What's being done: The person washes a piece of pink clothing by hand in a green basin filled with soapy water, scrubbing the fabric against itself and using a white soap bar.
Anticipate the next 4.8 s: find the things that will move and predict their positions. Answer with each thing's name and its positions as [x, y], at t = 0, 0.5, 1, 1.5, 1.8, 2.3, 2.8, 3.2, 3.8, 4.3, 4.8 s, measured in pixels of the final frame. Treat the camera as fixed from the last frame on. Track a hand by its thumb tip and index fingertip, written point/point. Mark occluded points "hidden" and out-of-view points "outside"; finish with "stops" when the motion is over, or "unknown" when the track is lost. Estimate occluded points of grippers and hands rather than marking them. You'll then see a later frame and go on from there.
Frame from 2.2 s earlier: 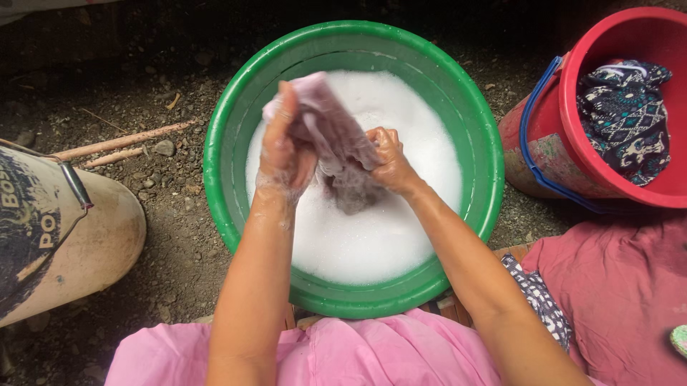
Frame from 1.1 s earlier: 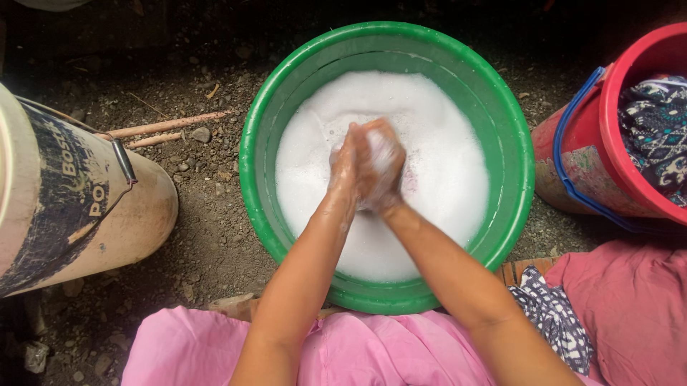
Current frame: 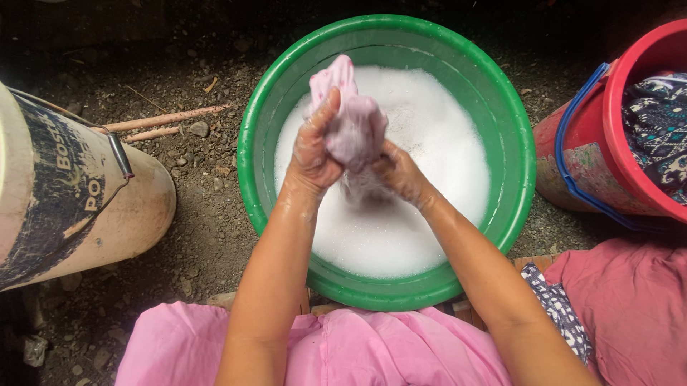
pink dotted garment: [353, 131] [366, 156] [369, 167] [381, 133] [380, 133] [373, 119] [378, 119] [388, 140] [365, 125] [374, 133] [390, 122]
left hand: [338, 96]/[362, 90] [346, 110]/[363, 122] [363, 119]/[377, 138] [365, 93]/[369, 104] [382, 102]/[386, 113] [351, 59]/[353, 76] [360, 88]/[372, 84] [377, 88]/[390, 96] [328, 120]/[312, 134] [330, 95]/[334, 94] [367, 107]/[380, 107]
right hand: [380, 157]/[370, 140] [335, 123]/[345, 132] [375, 101]/[372, 134] [405, 80]/[395, 87] [383, 49]/[384, 77] [425, 82]/[419, 86] [382, 39]/[382, 68] [405, 55]/[400, 86] [436, 84]/[449, 61] [434, 95]/[436, 87] [438, 55]/[429, 41]

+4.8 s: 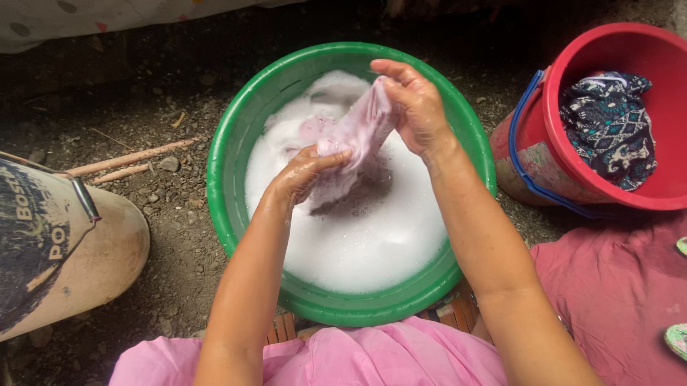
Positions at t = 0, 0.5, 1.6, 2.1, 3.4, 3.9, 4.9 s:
pink dotted garment: [350, 145] [341, 157] [342, 169] [338, 159] [353, 165] [346, 165] [342, 148]
left hand: [326, 133]/[339, 131] [329, 124]/[335, 128] [315, 124]/[343, 130] [297, 113]/[345, 115] [334, 156]/[348, 158] [335, 148]/[347, 152] [293, 124]/[323, 119]
right hand: [385, 80]/[375, 68] [352, 112]/[346, 111] [346, 103]/[348, 119] [381, 131]/[338, 131] [332, 110]/[340, 126] [330, 126]/[344, 149] [369, 98]/[362, 99]

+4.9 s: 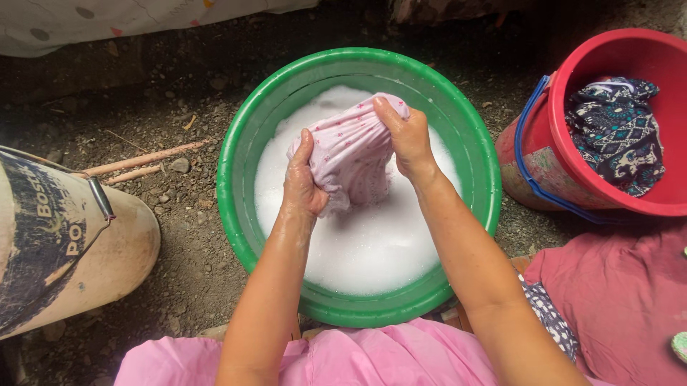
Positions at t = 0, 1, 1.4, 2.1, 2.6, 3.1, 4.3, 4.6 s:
pink dotted garment: [352, 152] [355, 178] [353, 174] [354, 181] [344, 167] [345, 158] [352, 190] [359, 184]
left hand: [305, 129]/[334, 124] [338, 151]/[355, 159] [340, 143]/[357, 152] [344, 154]/[353, 166] [339, 157]/[323, 146] [296, 141]/[279, 137] [338, 157]/[353, 158] [337, 144]/[361, 146]
right hand: [380, 104]/[373, 105] [340, 109]/[346, 121] [360, 105]/[367, 111] [353, 107]/[355, 130] [377, 75]/[380, 108] [380, 94]/[374, 109] [311, 117]/[329, 135] [340, 107]/[352, 127]

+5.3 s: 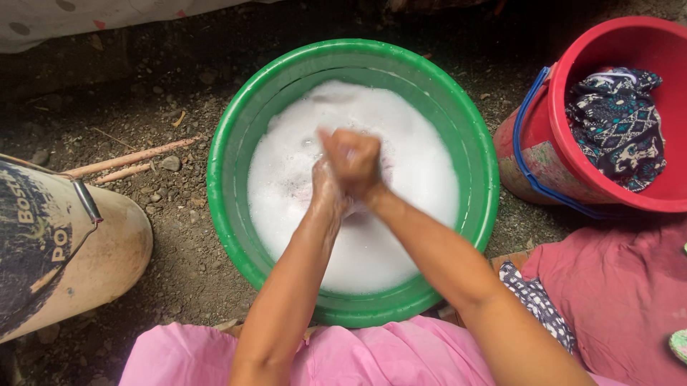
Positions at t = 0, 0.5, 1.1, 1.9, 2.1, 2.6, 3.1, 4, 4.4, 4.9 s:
pink dotted garment: [350, 188] [348, 182] [363, 172] [341, 176] [348, 162] [345, 164] [340, 177] [346, 172] [351, 166] [338, 177]
left hand: [337, 136]/[354, 143] [334, 140]/[349, 145] [353, 157]/[374, 159] [333, 154]/[347, 151] [331, 161]/[340, 143] [310, 125]/[334, 138] [320, 147]/[337, 151] [335, 156]/[339, 150] [317, 141]/[332, 154] [321, 147]/[339, 155]
right hand: [328, 126]/[339, 144] [319, 141]/[332, 153] [377, 87]/[376, 94] [354, 153]/[354, 154] [378, 118]/[372, 119] [345, 132]/[349, 121] [318, 134]/[327, 136] [353, 132]/[350, 137] [376, 110]/[381, 116] [318, 150]/[325, 161]

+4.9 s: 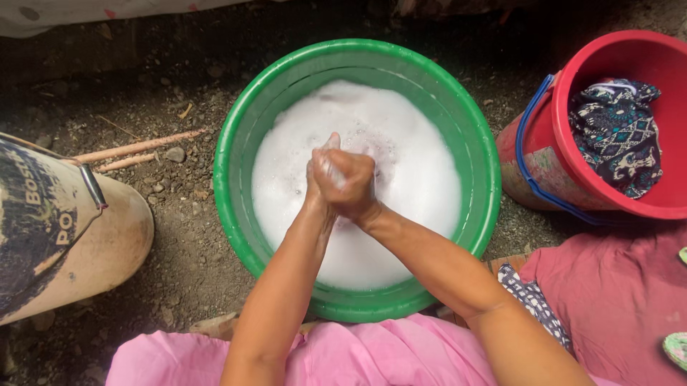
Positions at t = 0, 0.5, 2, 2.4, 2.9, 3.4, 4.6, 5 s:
pink dotted garment: [346, 177] [354, 181] [352, 187] [357, 159] [358, 185] [348, 180] [362, 163] [359, 179]
left hand: [329, 147]/[345, 156] [343, 158]/[355, 155] [347, 160]/[352, 165] [329, 143]/[355, 149] [350, 160]/[360, 168] [331, 143]/[346, 163] [335, 142]/[346, 157] [337, 158]/[350, 161]
right hand: [328, 148]/[334, 159] [342, 119]/[352, 140] [329, 127]/[345, 148] [357, 97]/[371, 120] [330, 127]/[346, 143] [331, 144]/[343, 159] [372, 109]/[372, 118] [312, 161]/[328, 172]

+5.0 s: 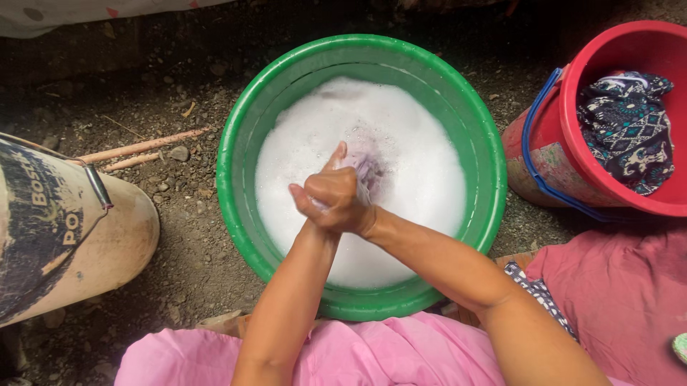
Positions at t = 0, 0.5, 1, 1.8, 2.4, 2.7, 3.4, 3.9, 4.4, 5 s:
pink dotted garment: [362, 177] [360, 176] [341, 178] [342, 160] [344, 187] [345, 178] [356, 167] [333, 170] [338, 163] [359, 180]
left hand: [340, 155]/[353, 158] [347, 149]/[367, 151] [277, 147]/[317, 157] [299, 135]/[317, 150] [326, 151]/[343, 157] [331, 154]/[333, 168] [329, 150]/[343, 168] [306, 139]/[334, 141] [310, 141]/[314, 130] [335, 149]/[352, 155]
right hand: [314, 159]/[331, 170] [350, 95]/[359, 110] [420, 101]/[406, 119] [367, 115]/[368, 120] [340, 124]/[343, 141] [338, 148]/[335, 155] [368, 87]/[388, 110] [343, 183]/[343, 153] [365, 176]/[357, 163] [345, 130]/[358, 122]

